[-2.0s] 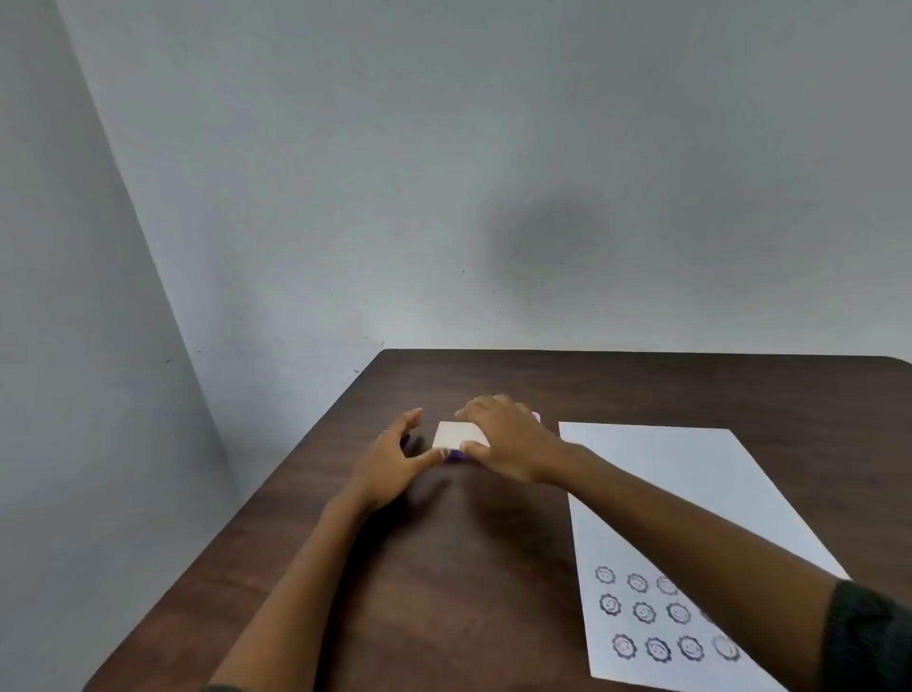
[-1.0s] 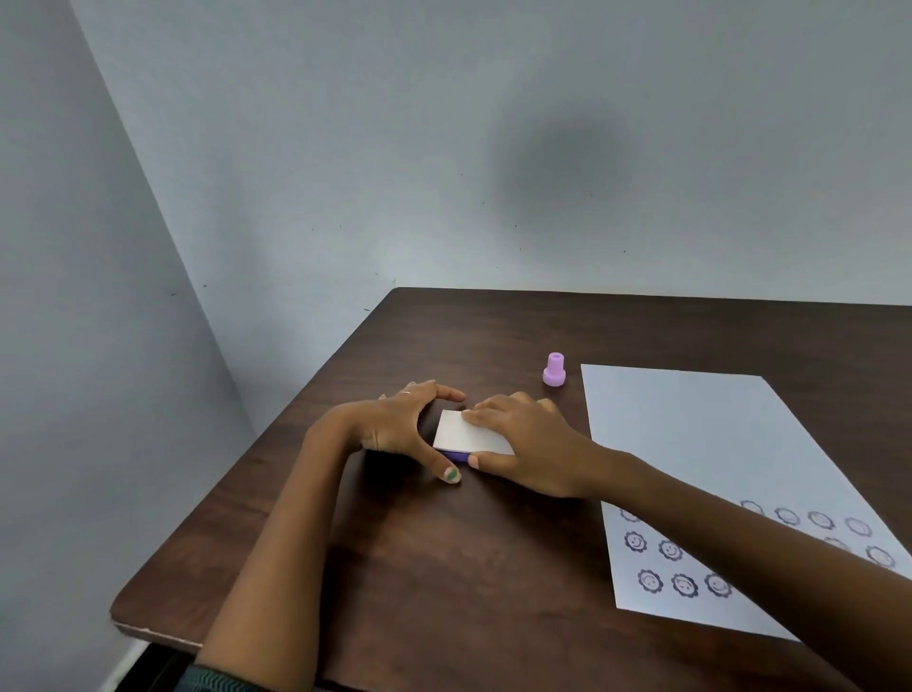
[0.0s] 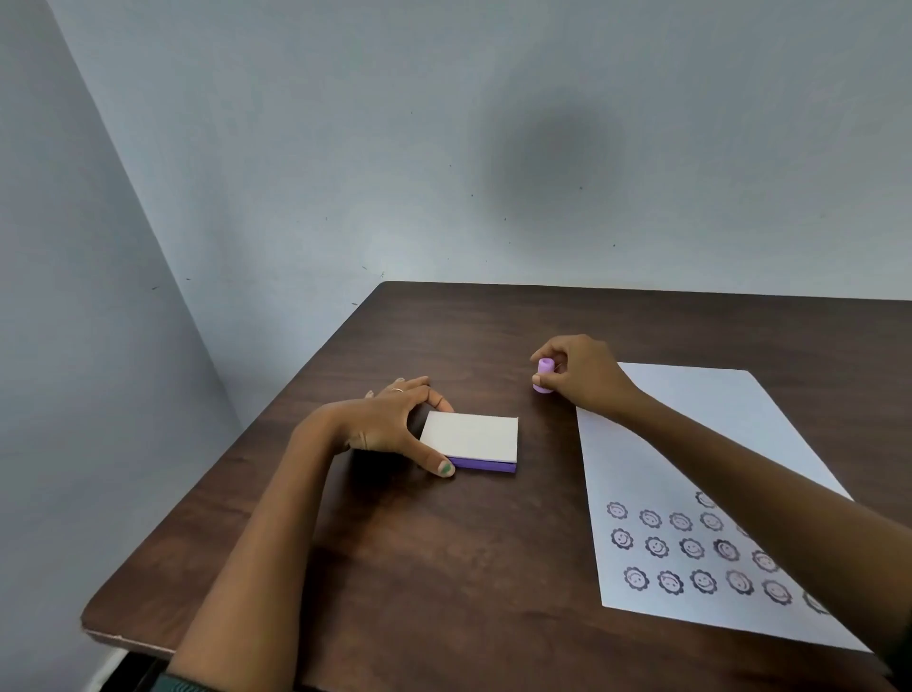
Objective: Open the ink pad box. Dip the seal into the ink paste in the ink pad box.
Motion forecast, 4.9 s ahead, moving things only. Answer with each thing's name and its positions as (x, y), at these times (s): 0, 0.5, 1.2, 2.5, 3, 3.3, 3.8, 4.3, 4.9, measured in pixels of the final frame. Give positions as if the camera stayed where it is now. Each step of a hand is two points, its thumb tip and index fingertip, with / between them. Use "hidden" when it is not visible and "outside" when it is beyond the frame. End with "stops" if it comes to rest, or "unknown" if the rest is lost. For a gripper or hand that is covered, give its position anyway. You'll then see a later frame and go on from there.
small pink seal stamp: (544, 375) (553, 435) hidden (554, 441) (554, 441) (549, 439) (556, 392) (562, 380) (557, 370)
pink stamp cap with yellow smiley: (543, 388) (550, 450) hidden (553, 455) (553, 455) (548, 456) (542, 393) (548, 377) (542, 369)
left hand: (449, 471)/(454, 421) (453, 470)/(455, 419) (447, 472)/(452, 418) (453, 463)/(446, 384) (452, 467)/(447, 374) (453, 467)/(446, 372) (507, 397)/(500, 348) (552, 387)/(551, 352) (540, 378)/(537, 343)
right hand: (535, 372)/(535, 360) (537, 429)/(535, 412) (485, 454)/(479, 409) (500, 354)/(505, 378) (519, 372)/(513, 378) (523, 442)/(521, 423) (558, 386)/(551, 376) (570, 379)/(555, 368) (557, 375)/(553, 350)

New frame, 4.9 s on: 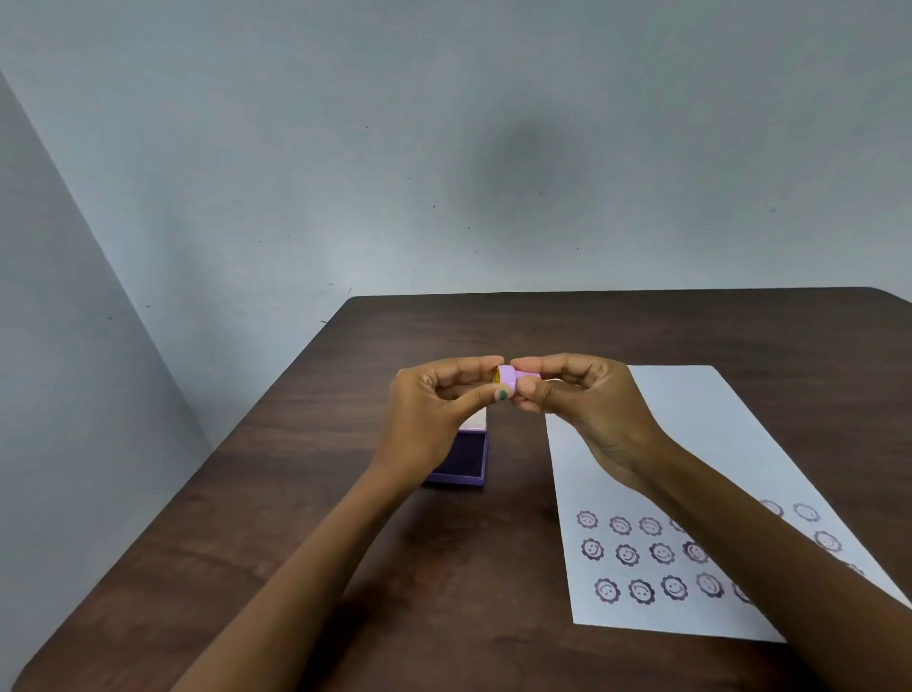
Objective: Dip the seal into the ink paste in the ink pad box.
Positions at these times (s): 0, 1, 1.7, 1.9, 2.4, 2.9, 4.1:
small pink seal stamp: (520, 380) (554, 365) (427, 435) (413, 445) (405, 452) stops
pink stamp cap with yellow smiley: (503, 380) (525, 457) stops
left hand: (502, 389)/(498, 353) (504, 420)/(504, 387) (397, 482)/(398, 414) stops
right hand: (519, 385)/(513, 360) (548, 364)/(554, 348) (421, 431)/(424, 411) (407, 438)/(402, 420) (398, 444)/(389, 428) (400, 439)/(393, 426) (395, 445)/(391, 435)

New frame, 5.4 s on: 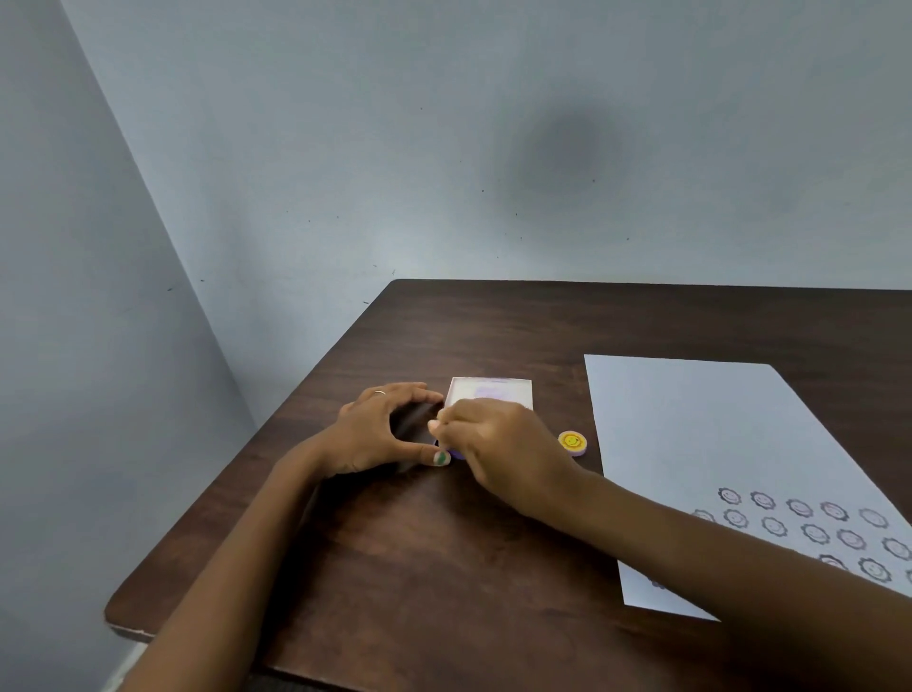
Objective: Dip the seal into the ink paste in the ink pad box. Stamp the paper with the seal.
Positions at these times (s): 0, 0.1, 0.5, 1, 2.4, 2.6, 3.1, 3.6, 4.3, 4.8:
small pink seal stamp: (445, 434) (451, 433) (469, 386) (575, 350) (717, 471) (716, 478) (718, 484) (715, 489) stops
left hand: (447, 456)/(445, 391) (447, 456)/(446, 393) (448, 455)/(443, 390) (452, 446)/(440, 378) (727, 554)/(680, 426) stops
right hand: (455, 435)/(441, 435) (452, 424)/(441, 418) (471, 375)/(471, 364) (594, 352)/(572, 345) (719, 469)/(697, 442) (718, 474)/(696, 445) (718, 481)/(695, 453) (718, 486)/(694, 455) (725, 490)/(700, 467) (719, 484)/(701, 461)

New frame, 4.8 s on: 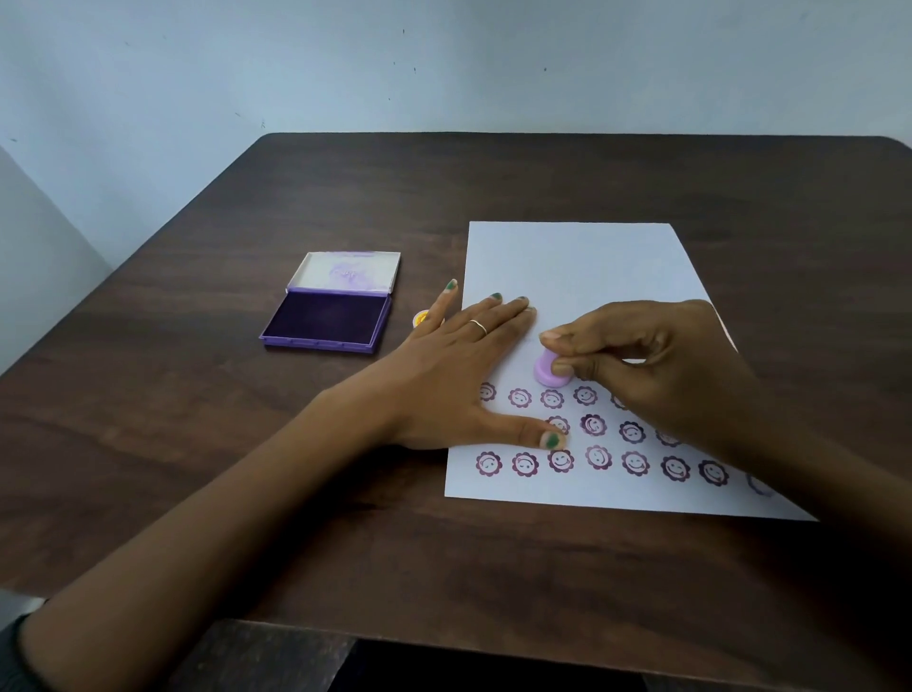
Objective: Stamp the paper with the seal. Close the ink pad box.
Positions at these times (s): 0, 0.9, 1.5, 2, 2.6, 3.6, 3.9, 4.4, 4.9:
small pink seal stamp: (553, 367) (552, 367) (554, 365) (640, 285) (560, 194) (519, 255) (505, 259) stops
pink stamp cap with yellow smiley: (420, 320) (420, 320) (420, 320) (420, 320) hidden (462, 259) (478, 252) (478, 255) (485, 259)
left hand: (553, 429)/(544, 299) (554, 429)/(545, 298) (551, 428)/(542, 301) (557, 431)/(547, 297) (468, 305)/(464, 251) (473, 261)/(470, 234) (479, 262)/(478, 229) (482, 261)/(478, 226) (485, 270)/(478, 232)
right hand: (561, 361)/(551, 336) (560, 374)/(549, 346) (559, 362)/(551, 337) (662, 280)/(660, 246) (587, 174)/(579, 155) (543, 240)/(530, 220) (535, 246)/(520, 224) (528, 245)/(516, 221) (523, 248)/(517, 225)

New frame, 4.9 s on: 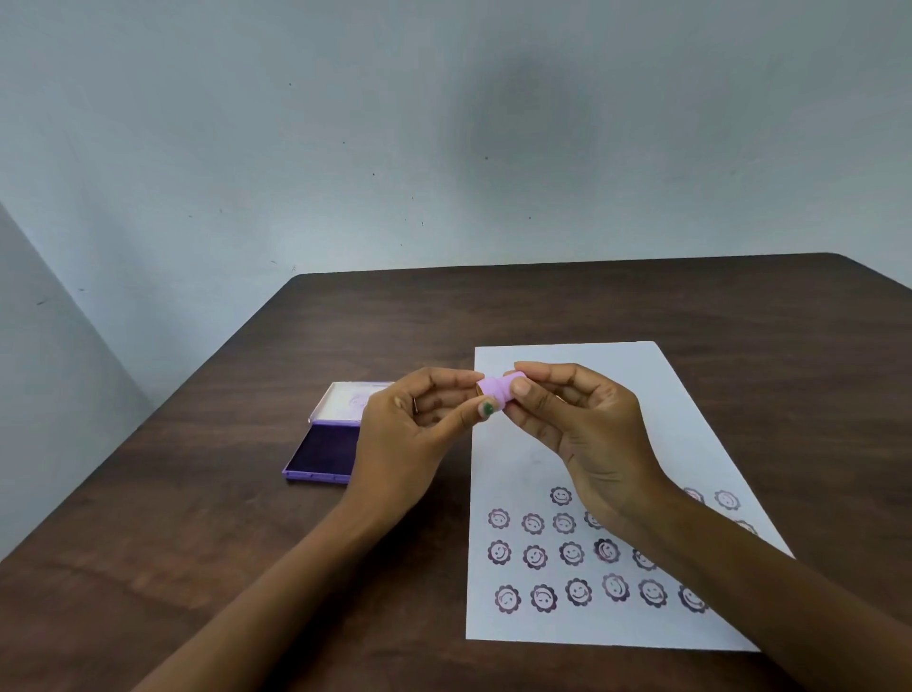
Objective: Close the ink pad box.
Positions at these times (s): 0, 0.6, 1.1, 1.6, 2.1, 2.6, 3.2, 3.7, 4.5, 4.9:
small pink seal stamp: (507, 387) (498, 407) (487, 415) (447, 437) stops
pink stamp cap with yellow smiley: (490, 392) (489, 416) (479, 426) (448, 452) stops
left hand: (491, 408)/(483, 374) (478, 400)/(465, 356) (342, 465)/(329, 361) (351, 489)/(338, 372) (353, 482)/(335, 368) (354, 484)/(339, 374) (353, 482)/(338, 376) (353, 483)/(337, 369) (348, 483)/(329, 372) (340, 478)/(347, 407)
right hand: (522, 389)/(516, 366) (499, 398)/(503, 377) (480, 416)/(483, 391) (412, 404)/(420, 380) (389, 383)/(383, 377) (419, 374)/(402, 381) (407, 379)/(394, 380) (397, 382)/(383, 380) (358, 422)/(333, 414) (350, 459)/(331, 446)

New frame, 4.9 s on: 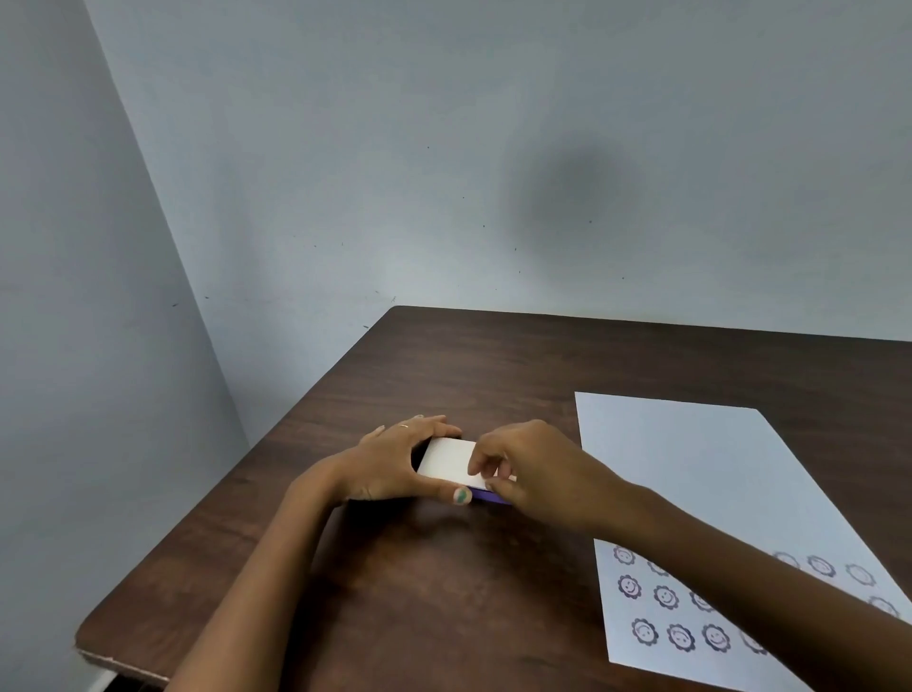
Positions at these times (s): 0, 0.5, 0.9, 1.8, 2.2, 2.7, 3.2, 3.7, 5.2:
purple ink pad box with white lid: (462, 468) (472, 470) (475, 467) (480, 464) (483, 459) (479, 469) stops
small pink seal stamp: (566, 471) (566, 471) (566, 471) (566, 471) (566, 471) (566, 471) (566, 471) (566, 471) (564, 398)
pink stamp cap with yellow smiley: (565, 485) (565, 485) (565, 485) (565, 485) (565, 485) (565, 485) (565, 485) (565, 485) (563, 397)
left hand: (468, 493)/(466, 429) (473, 483)/(480, 435) (479, 488)/(483, 432) (483, 487)/(487, 430) (507, 489)/(504, 414) (532, 491)/(530, 426) (534, 496)/(530, 429) (505, 494)/(501, 445) (516, 427)/(503, 389)
right hand: (482, 476)/(463, 462) (539, 431)/(524, 432) (523, 475)/(518, 452) (512, 482)/(508, 479) (519, 497)/(515, 463) (556, 488)/(558, 425) (558, 495)/(555, 437) (564, 481)/(557, 423) (560, 366)/(558, 370)

